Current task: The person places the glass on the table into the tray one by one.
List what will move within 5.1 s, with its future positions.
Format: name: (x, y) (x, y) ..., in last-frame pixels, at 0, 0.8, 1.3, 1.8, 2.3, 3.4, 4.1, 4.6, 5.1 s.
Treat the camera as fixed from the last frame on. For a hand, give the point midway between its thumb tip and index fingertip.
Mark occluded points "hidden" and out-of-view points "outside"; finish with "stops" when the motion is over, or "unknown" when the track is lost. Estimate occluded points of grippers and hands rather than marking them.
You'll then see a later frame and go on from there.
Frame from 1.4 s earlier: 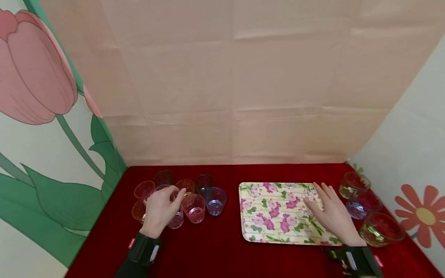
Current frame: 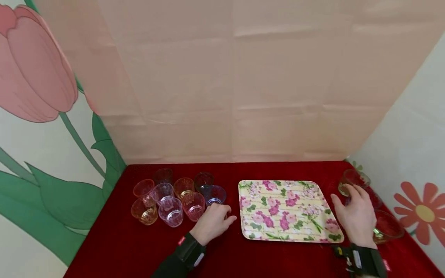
green glass: (385, 227) (385, 227) (379, 226) (368, 217) (339, 203) (313, 187) stops
left hand: (245, 217) (253, 224) (254, 222) (255, 222) (255, 216) stops
right hand: (352, 191) (392, 216) (392, 229) (385, 216) (354, 198) (325, 181) (322, 177) (323, 177) unknown

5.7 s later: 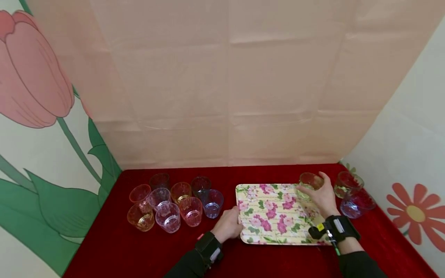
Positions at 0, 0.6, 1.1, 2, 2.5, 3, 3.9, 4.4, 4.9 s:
blue glass: (357, 204) (357, 204) (357, 204) (357, 204) (356, 205) (352, 203) (328, 203) (321, 205) (319, 205)
right hand: (322, 178) (332, 178) (355, 179) (374, 194) (369, 195) (362, 192) (333, 196) (327, 199) (327, 199)

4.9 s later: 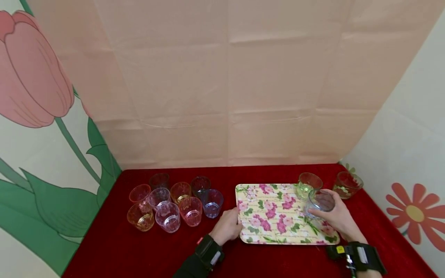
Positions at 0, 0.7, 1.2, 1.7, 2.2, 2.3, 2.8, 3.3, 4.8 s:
right hand: (326, 199) (329, 198) (335, 193) (363, 186) (374, 180) (374, 180) (364, 180) (361, 180) (360, 178)

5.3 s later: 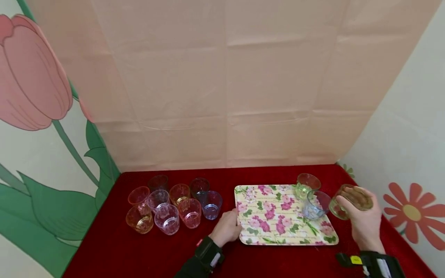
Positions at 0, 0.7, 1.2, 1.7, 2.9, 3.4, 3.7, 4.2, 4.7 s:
green glass: (350, 202) (347, 213) (336, 220) (331, 224) (327, 226) stops
left hand: (251, 219) (251, 220) (251, 220) (251, 220) (253, 219) (254, 219) (254, 220) (251, 212) (234, 200)
right hand: (357, 190) (354, 203) (340, 211) (336, 216) (352, 207) (338, 212) (335, 214) stops

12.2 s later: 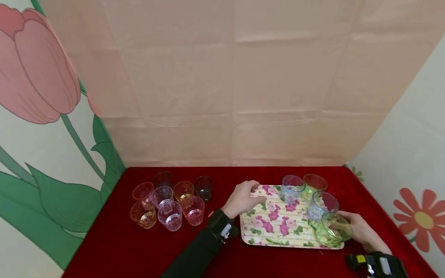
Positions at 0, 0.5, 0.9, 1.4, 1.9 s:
left hand: (274, 191) (246, 194) (222, 192) (209, 207) (208, 213)

